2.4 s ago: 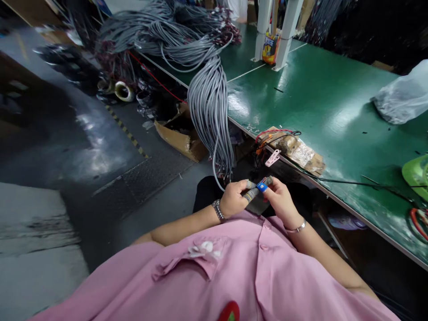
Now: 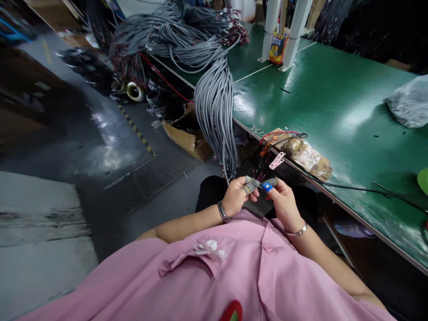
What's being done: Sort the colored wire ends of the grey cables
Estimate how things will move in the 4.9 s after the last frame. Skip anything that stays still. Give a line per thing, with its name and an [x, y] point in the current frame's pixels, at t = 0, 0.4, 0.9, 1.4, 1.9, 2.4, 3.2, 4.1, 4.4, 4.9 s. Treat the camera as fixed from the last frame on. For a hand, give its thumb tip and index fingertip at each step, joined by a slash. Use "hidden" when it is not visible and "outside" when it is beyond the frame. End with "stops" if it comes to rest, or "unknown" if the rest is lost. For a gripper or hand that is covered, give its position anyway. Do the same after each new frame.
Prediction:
grey cable with colored wire ends: [259, 185] [259, 185] [259, 185] [260, 186] [259, 185] [259, 185] [267, 179] stops
left hand: [257, 183]/[256, 188] [257, 183]/[255, 187] [259, 183]/[256, 188] [258, 184]/[255, 189] [259, 185]/[256, 190] [257, 183]/[252, 188] [265, 177]/[264, 180] stops
right hand: [265, 185]/[266, 187] [265, 183]/[264, 182] [264, 183]/[264, 185] [273, 181]/[271, 184] [263, 182]/[263, 184] [284, 171]/[274, 176] [287, 154]/[277, 160] [286, 157]/[276, 163] [285, 157]/[277, 161] [294, 156]/[276, 162]

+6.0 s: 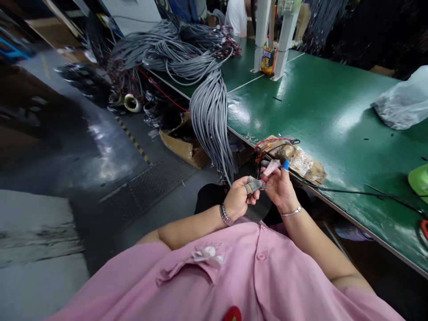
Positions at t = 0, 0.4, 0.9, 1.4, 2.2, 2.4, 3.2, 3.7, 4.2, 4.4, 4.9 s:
grey cable with colored wire ends: [261, 184] [257, 182] [261, 182] [257, 181] [257, 182] [257, 188] [254, 199] [255, 190] stops
left hand: [259, 183]/[255, 188] [253, 182]/[252, 185] [258, 182]/[255, 184] [254, 180]/[252, 182] [255, 182]/[253, 186] [257, 186]/[253, 193] [266, 202]/[261, 208] [258, 188]/[258, 196] stops
right hand: [284, 162]/[270, 168] [281, 164]/[272, 168] [280, 163]/[271, 167] [281, 165]/[271, 168] [284, 164]/[270, 171] [275, 174]/[266, 184] [258, 194]/[261, 199] [262, 192]/[262, 191] [259, 186]/[261, 188] [260, 187]/[263, 189] [261, 185]/[260, 185]

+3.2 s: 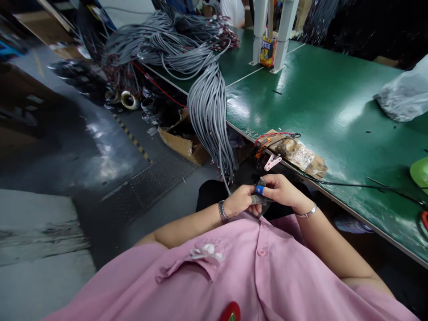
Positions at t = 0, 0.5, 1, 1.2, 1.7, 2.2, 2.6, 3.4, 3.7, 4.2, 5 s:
grey cable with colored wire ends: [255, 193] [255, 184] [253, 182] [254, 181] [255, 181] [257, 181] [261, 180] [264, 178] stops
left hand: [267, 196]/[262, 202] [259, 182]/[259, 190] [256, 182]/[256, 188] [255, 180]/[256, 185] [257, 182]/[256, 188] [256, 181]/[255, 187] [262, 181]/[261, 187] [265, 177]/[264, 178] [263, 177]/[262, 179] [262, 179]/[261, 183] [264, 175]/[264, 181]
right hand: [258, 188]/[262, 193] [263, 186]/[263, 185] [260, 180]/[261, 183] [261, 181]/[264, 183] [261, 179]/[260, 180] [266, 177]/[264, 181] [285, 158]/[271, 165] [281, 153]/[269, 162] [288, 155]/[268, 161] [284, 156]/[269, 162] [280, 156]/[271, 159]

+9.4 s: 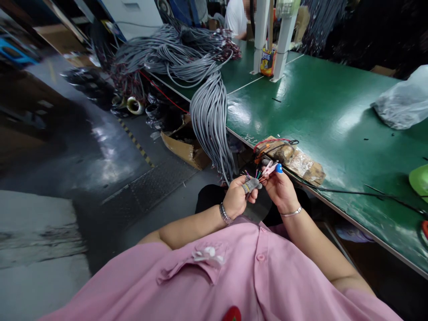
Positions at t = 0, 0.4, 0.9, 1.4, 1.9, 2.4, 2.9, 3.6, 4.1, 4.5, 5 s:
grey cable with colored wire ends: [258, 180] [259, 181] [260, 182] [259, 182] [257, 180] [258, 182] [255, 193] [253, 189] [255, 183] stops
left hand: [257, 181]/[257, 186] [259, 182]/[259, 187] [260, 182]/[259, 187] [259, 182]/[258, 187] [256, 180]/[256, 185] [257, 182]/[256, 187] [266, 199]/[261, 202] [261, 193]/[258, 198] [256, 184]/[257, 188] stops
right hand: [277, 166]/[269, 168] [278, 165]/[269, 167] [278, 165]/[269, 167] [282, 163]/[269, 168] [278, 163]/[268, 167] [281, 164]/[267, 172] [261, 189]/[261, 192] [260, 187]/[260, 189] [277, 168]/[268, 173] [280, 163]/[268, 169] [281, 162]/[269, 170]

